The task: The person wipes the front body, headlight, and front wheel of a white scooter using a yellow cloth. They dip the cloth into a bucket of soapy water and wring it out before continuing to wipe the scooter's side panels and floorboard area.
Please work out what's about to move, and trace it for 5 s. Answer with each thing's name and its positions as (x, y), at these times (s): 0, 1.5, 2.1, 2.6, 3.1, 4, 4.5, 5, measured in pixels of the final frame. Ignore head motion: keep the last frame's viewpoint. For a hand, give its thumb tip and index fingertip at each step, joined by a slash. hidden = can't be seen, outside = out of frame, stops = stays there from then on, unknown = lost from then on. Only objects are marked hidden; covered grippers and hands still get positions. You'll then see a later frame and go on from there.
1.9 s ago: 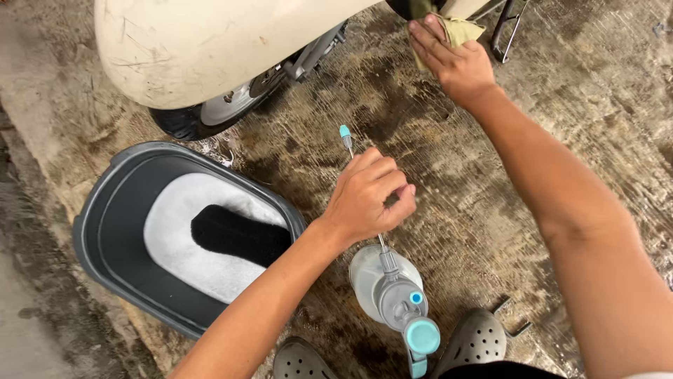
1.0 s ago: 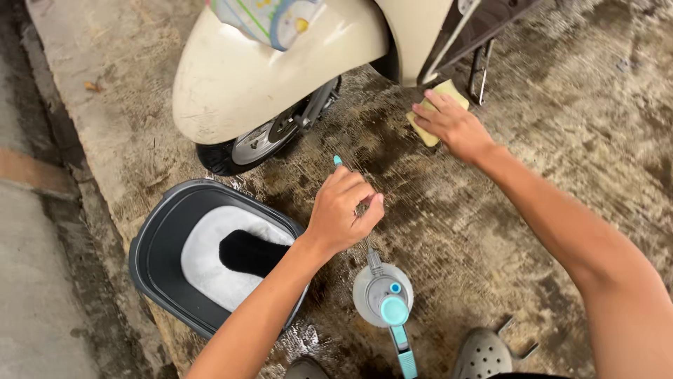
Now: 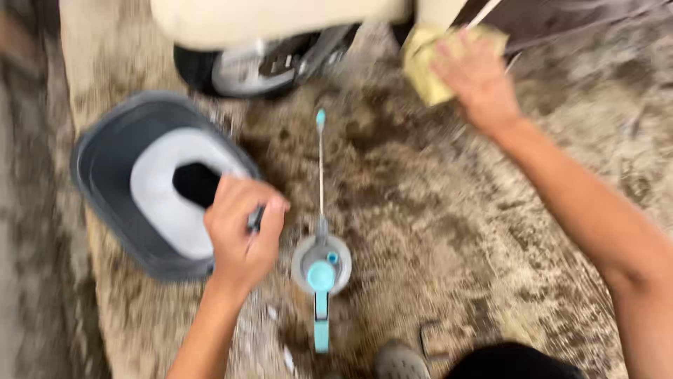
yellow cloth: (447, 61) (502, 101) (536, 99) (531, 69) outside outside outside outside
left hand: (280, 187)/(279, 199) (529, 71)/(514, 73) (545, 76)/(525, 65) (536, 50)/(509, 24) (571, 10)/(558, 14) outside (551, 72)/(523, 69) (595, 32)/(576, 30)
right hand: (462, 86)/(437, 62) (517, 86)/(500, 76) (540, 88)/(509, 94) (525, 67)/(500, 56) outside outside outside outside

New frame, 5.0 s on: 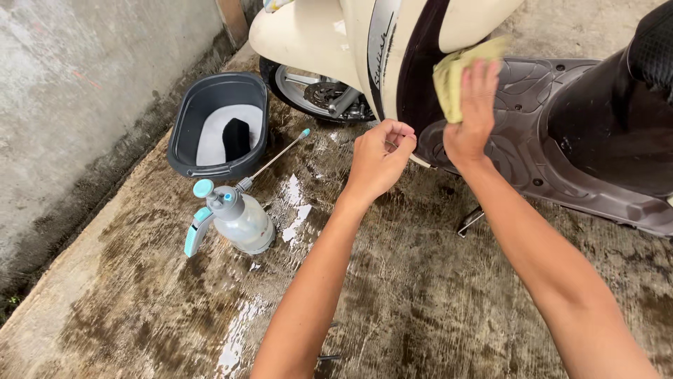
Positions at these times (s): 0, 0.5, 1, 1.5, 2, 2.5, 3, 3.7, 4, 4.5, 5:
yellow cloth: (463, 76) (421, 105) (472, 56) (495, 26) (541, 23) (414, 91) (413, 76) (431, 86) (464, 62) (436, 143) (414, 103)
left hand: (411, 137)/(410, 134) (424, 134)/(424, 135) (440, 129)/(439, 130) (424, 138)/(423, 142) (420, 137)/(421, 139) (388, 148)/(391, 147) (401, 137)/(403, 142) (391, 166)/(393, 156) (416, 170)/(418, 160) (418, 151)/(429, 151) (408, 205)/(421, 209)
right hand: (462, 97)/(464, 64) (426, 127)/(439, 88) (457, 84)/(474, 43) (468, 66)/(502, 13) (499, 62)/(561, 29) (420, 111)/(425, 89) (398, 88)/(397, 79) (429, 116)/(437, 79) (436, 81)/(453, 58) (438, 144)/(434, 129) (410, 134)/(415, 98)

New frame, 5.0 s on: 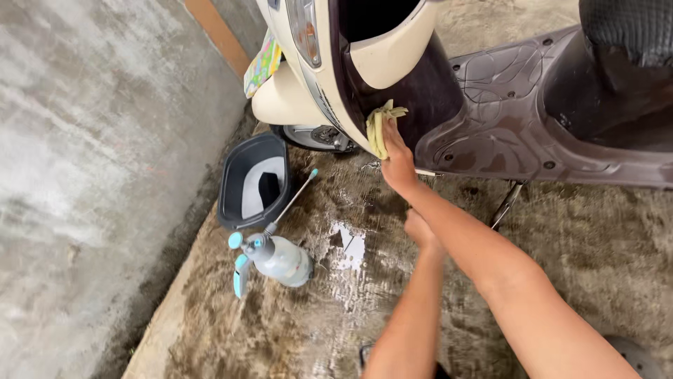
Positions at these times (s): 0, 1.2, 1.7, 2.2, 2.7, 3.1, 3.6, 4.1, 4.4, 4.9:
yellow cloth: (383, 126) (430, 141) (436, 132) (411, 93) (472, 40) (432, 86) (460, 107) (451, 78) (464, 91) (459, 115)
left hand: (413, 213)/(426, 215) (417, 137)/(419, 144) (377, 140)/(377, 121) (376, 145)/(374, 125) (376, 149)/(374, 128) (376, 150)/(374, 129) (424, 165)/(413, 149) (442, 210)/(435, 194) (453, 211)/(443, 196) (438, 221)/(424, 210)
right hand: (388, 152)/(380, 122) (432, 135)/(429, 134) (439, 153)/(418, 137) (409, 112)/(399, 95) (468, 71)/(468, 47) (435, 114)/(425, 97) (463, 103)/(448, 102) (446, 101)/(446, 78) (451, 114)/(459, 88) (440, 136)/(457, 114)

